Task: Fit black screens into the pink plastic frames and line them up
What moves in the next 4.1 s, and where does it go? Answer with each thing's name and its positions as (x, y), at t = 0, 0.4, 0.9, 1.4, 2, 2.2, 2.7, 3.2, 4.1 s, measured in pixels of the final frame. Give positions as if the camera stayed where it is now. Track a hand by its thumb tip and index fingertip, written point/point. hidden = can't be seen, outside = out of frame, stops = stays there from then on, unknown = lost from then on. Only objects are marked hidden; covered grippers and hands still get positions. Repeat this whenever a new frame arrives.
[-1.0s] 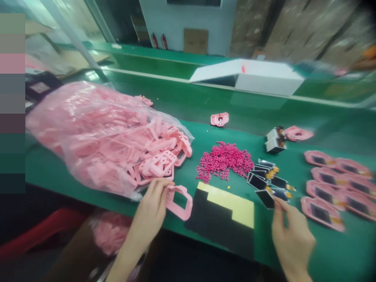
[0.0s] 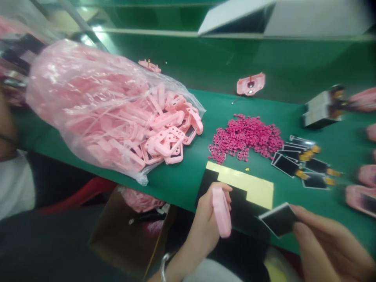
pink plastic frame: (222, 211) (238, 227) (237, 219) (234, 215) (231, 216) (213, 197) (220, 192) (231, 194) (222, 186)
black screen with ribbon cable: (280, 220) (242, 217) (235, 218) (237, 219) (233, 216) (216, 197) (220, 191) (234, 192) (222, 185)
magenta button piece: hidden hidden hidden hidden hidden hidden (245, 162) (218, 193) (209, 187)
left hand: (227, 197)/(231, 195) (227, 194)/(240, 202) (225, 192)/(240, 199) (239, 196)/(236, 200) (221, 200)/(222, 201) (208, 187)/(209, 188) (204, 178)/(214, 180) (214, 190)/(222, 182) (211, 183)/(216, 177)
right hand: (288, 229)/(287, 217) (257, 224)/(251, 219) (250, 222)/(241, 219) (248, 214)/(240, 206) (241, 206)/(229, 197) (247, 160)/(249, 158) (246, 162)/(249, 163) (223, 191)/(227, 192) (250, 211)/(251, 204)

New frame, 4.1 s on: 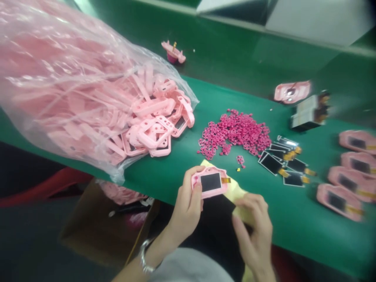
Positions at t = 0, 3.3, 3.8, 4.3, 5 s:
pink plastic frame: (210, 183) hidden hidden (228, 216) (242, 219)
black screen with ribbon cable: (210, 182) hidden hidden (229, 216) (241, 218)
black foam pad: hidden hidden hidden (273, 227) (242, 217)

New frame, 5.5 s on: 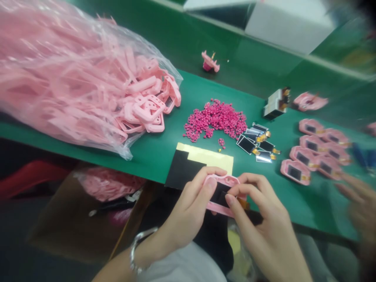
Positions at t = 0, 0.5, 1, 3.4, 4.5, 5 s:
pink plastic frame: (222, 194) (222, 195) (207, 184) (326, 186) (326, 186) hidden
black screen with ribbon cable: (222, 194) (221, 195) (211, 184) (328, 186) (328, 186) hidden
black foam pad: (223, 194) (223, 195) (212, 184) (328, 186) (328, 186) hidden
pink plastic frame: hidden hidden hidden hidden (202, 170) (204, 159)
black screen with ribbon cable: (246, 144) (246, 144) (246, 144) (240, 147) (233, 173) (238, 170)
left hand: (216, 176)/(228, 173) (216, 171)/(228, 171) (210, 171)/(206, 168) unknown
right hand: (232, 196)/(228, 203) (235, 192)/(231, 202) (249, 151)/(248, 143) (245, 155)/(242, 147) (242, 167)/(233, 169) (246, 165)/(241, 164)

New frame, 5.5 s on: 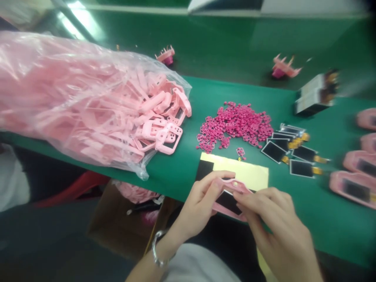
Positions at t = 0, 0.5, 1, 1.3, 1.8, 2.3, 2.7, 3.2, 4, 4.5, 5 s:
yellow sheet of black foam pads: (231, 186) (231, 186) (231, 186) (231, 186) (231, 186) (231, 186) (237, 189) (237, 193) stops
pink plastic frame: (231, 199) (229, 206) (233, 197) (226, 195) (214, 178) (214, 177) (211, 168) (225, 188) (223, 188) (220, 187) (237, 196)
black screen with ribbon cable: (230, 201) (228, 207) (235, 197) (229, 196) (217, 178) (217, 177) (212, 169) (225, 188) (225, 188) (220, 187) (237, 193)
black foam pad: hidden hidden hidden hidden hidden hidden hidden (228, 188) (226, 188) (221, 187) (239, 193)
magenta button piece: (241, 154) (241, 154) (241, 154) (241, 154) (241, 154) (241, 154) (241, 154) (241, 154) (241, 154) (259, 168) (227, 194)
left hand: (224, 178)/(232, 179) (226, 178)/(237, 183) (229, 179)/(229, 180) (221, 182)/(224, 184) (211, 174)/(210, 176) (215, 173)/(212, 173) (210, 163)/(213, 166) (222, 174)/(230, 176) (229, 181)/(222, 176) (212, 169)/(222, 175) (222, 179)/(237, 182)
right hand: (246, 203)/(235, 199) (244, 207)/(236, 205) (242, 193)/(243, 184) (237, 187)/(235, 185) (240, 185)/(235, 176) (240, 184)/(238, 174) (251, 190)/(250, 192) (241, 192)/(237, 196) (250, 169)/(256, 150) (254, 172)/(258, 167) (236, 207)/(228, 206)

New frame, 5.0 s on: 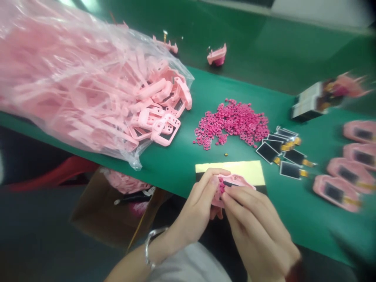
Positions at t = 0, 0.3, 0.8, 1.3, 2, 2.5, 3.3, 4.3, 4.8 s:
pink plastic frame: (232, 190) (234, 189) (257, 198) (346, 188) outside outside hidden hidden hidden
black screen with ribbon cable: (232, 187) (233, 187) (257, 197) (344, 189) outside hidden hidden hidden hidden
black foam pad: (234, 188) (244, 192) (257, 197) (344, 189) outside hidden hidden hidden hidden
magenta button piece: (221, 188) (230, 190) (240, 193) hidden hidden hidden hidden hidden hidden
pink plastic frame: (166, 128) (166, 128) (166, 128) (168, 129) (190, 191) (196, 185) (202, 173) (225, 200) (222, 188)
black screen with ribbon cable: (291, 170) (291, 170) (291, 170) (291, 170) (235, 193) (240, 189) (265, 195) (228, 206) (226, 189)
left hand: (217, 174)/(230, 178) (219, 174)/(231, 176) (229, 179)/(239, 175) (169, 119)/(171, 110) (206, 179)/(199, 166) (181, 179)/(186, 153) (215, 170)/(214, 169) (235, 185)/(230, 187) (225, 172)/(220, 177)
right hand: (228, 201)/(221, 200) (221, 209)/(216, 199) (259, 220)/(247, 209) (313, 197)/(313, 183) (248, 197)/(239, 191) (251, 193)/(243, 186) (268, 195)/(265, 189) (238, 200)/(233, 197) (238, 199)/(234, 181)

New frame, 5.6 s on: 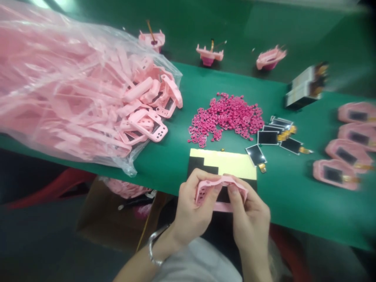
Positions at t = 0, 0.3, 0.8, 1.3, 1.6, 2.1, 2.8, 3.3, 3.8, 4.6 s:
pink plastic frame: (221, 193) (217, 189) (199, 162) (203, 163) (204, 167) (199, 164) (200, 165) (219, 188) (221, 196) (226, 200)
black screen with ribbon cable: (223, 194) (218, 189) (201, 160) (204, 164) (205, 167) (202, 166) (202, 167) (221, 188) (223, 198) (225, 199)
black foam pad: hidden hidden hidden hidden hidden hidden (248, 190) (245, 199) (229, 198) (226, 199)
left hand: (219, 180)/(218, 184) (206, 177)/(209, 178) (189, 156)/(190, 155) (196, 154)/(200, 155) (197, 156)/(201, 156) (193, 156)/(196, 155) (195, 157)/(197, 157) (213, 176)/(217, 173) (227, 187)/(232, 182) (213, 181)/(226, 183)
right hand: (229, 184)/(224, 177) (218, 182)/(219, 173) (221, 172)/(218, 160) (228, 178)/(228, 173) (237, 180)/(240, 178) (252, 176)/(249, 170) (255, 198)/(253, 196) (255, 194)/(248, 201) (241, 206)/(234, 206) (237, 205)/(233, 207)

